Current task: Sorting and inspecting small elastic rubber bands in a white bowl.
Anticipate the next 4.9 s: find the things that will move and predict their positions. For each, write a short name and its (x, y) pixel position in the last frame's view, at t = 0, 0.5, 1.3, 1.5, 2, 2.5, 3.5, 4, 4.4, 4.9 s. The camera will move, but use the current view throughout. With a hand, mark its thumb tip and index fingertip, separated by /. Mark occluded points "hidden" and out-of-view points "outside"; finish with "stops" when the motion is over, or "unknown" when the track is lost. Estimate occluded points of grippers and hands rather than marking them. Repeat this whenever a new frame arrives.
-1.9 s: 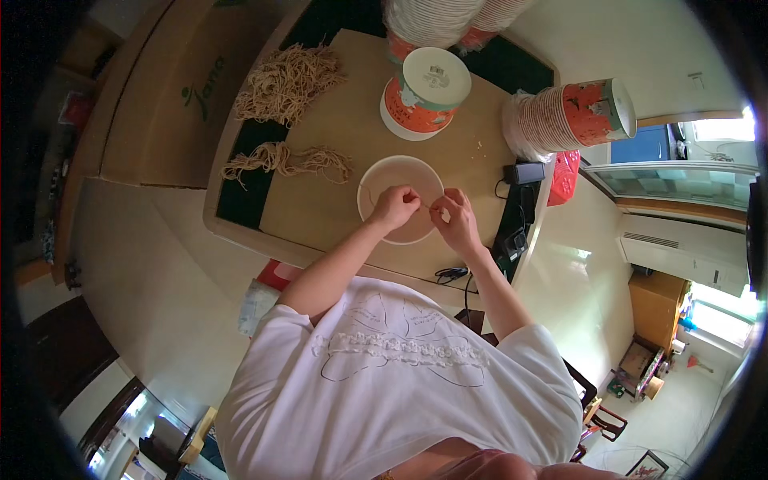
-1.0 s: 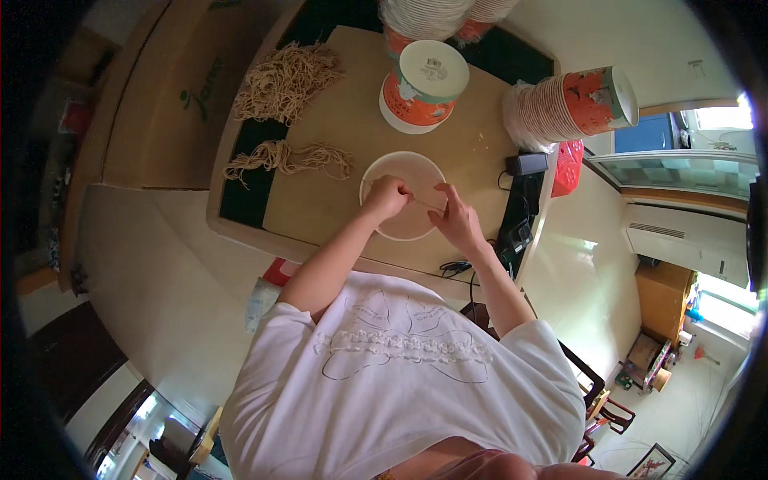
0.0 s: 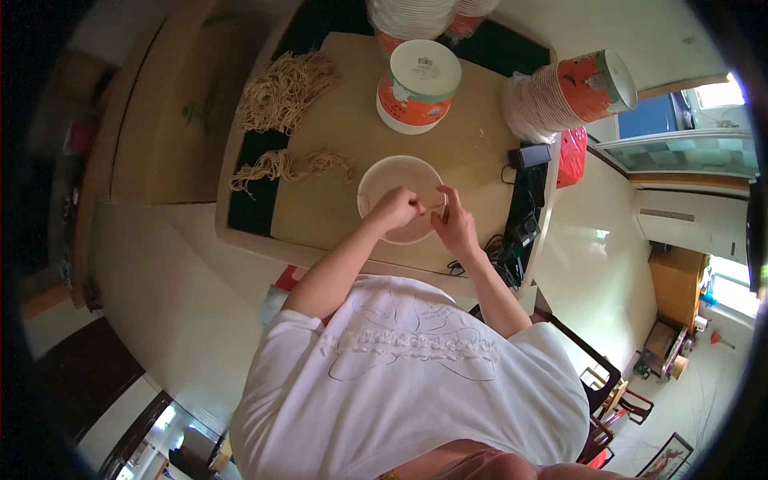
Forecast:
white paper bowl: (401, 199) (397, 206) (396, 205) (396, 205) (396, 204) (396, 205) (400, 202) (395, 205) (395, 205) (390, 216)
thin tan string: (430, 209) (418, 219) (428, 202) (430, 204) (430, 204) (428, 206) (427, 205) (429, 204) (428, 205) (426, 213)
left hand: (416, 212)/(416, 213) (412, 225)/(408, 225) (427, 208)/(427, 202) (431, 210)/(429, 201) (429, 209)/(429, 206) (421, 209)/(421, 202) (421, 207)/(419, 205) (425, 200)/(422, 199) (418, 202)/(416, 203) (421, 219)/(418, 219)
right hand: (436, 214)/(440, 189) (435, 214)/(435, 190) (429, 214)/(432, 194) (428, 215)/(431, 195) (430, 217)/(433, 194) (429, 216)/(433, 194) (438, 211)/(438, 208) (434, 211)/(435, 196) stops

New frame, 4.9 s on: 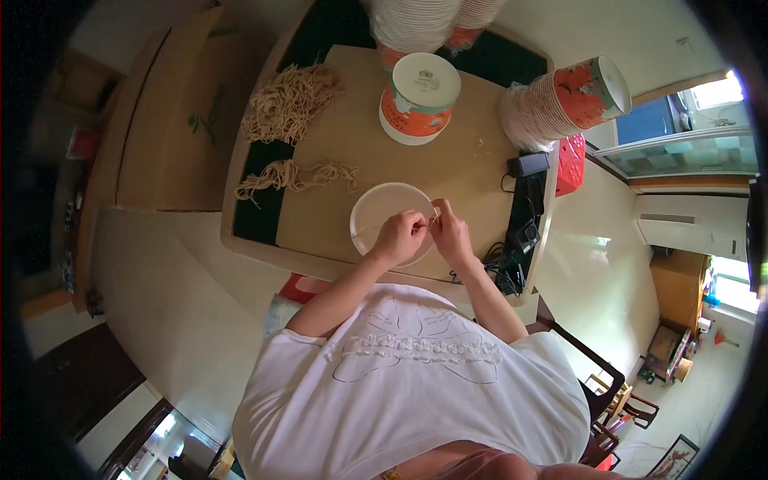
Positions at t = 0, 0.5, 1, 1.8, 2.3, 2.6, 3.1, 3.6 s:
left hand: (424, 228)/(421, 228) (419, 218)/(419, 217) (427, 217)/(428, 213) (420, 213)/(418, 213) (420, 216)/(420, 215) (418, 215)/(416, 214) (417, 215)/(416, 214) (422, 216)/(422, 212)

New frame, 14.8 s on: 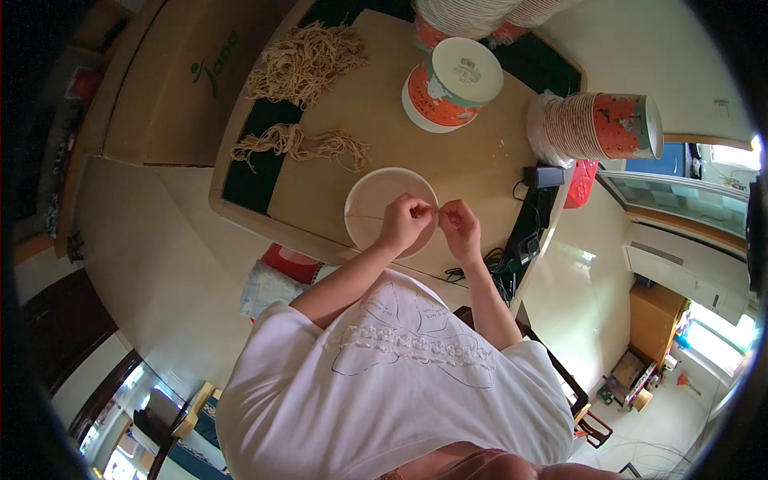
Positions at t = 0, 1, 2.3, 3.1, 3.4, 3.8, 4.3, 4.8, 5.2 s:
white paper bowl: (391, 212) (391, 212) (391, 213) (389, 203) (384, 203) (375, 209) (376, 221) stops
thin tan string: (436, 210) (435, 213) (436, 212) (433, 209) (429, 208) (415, 213) (409, 217) (409, 220) (416, 224)
left hand: (431, 212)/(429, 208) (429, 215)/(427, 212) (435, 217)/(432, 214) (426, 212)/(427, 205) (423, 211)/(420, 210) (408, 210)/(406, 211) (401, 216)/(401, 221) (403, 216)/(404, 224) (407, 227)/(407, 224)
right hand: (440, 215)/(441, 213) (441, 215)/(441, 211) (443, 218)/(443, 213) (439, 217)/(440, 214) (437, 218)/(438, 212) (420, 222)/(424, 208) (421, 224)/(421, 212) (418, 226)/(420, 222) (420, 233)/(424, 228)

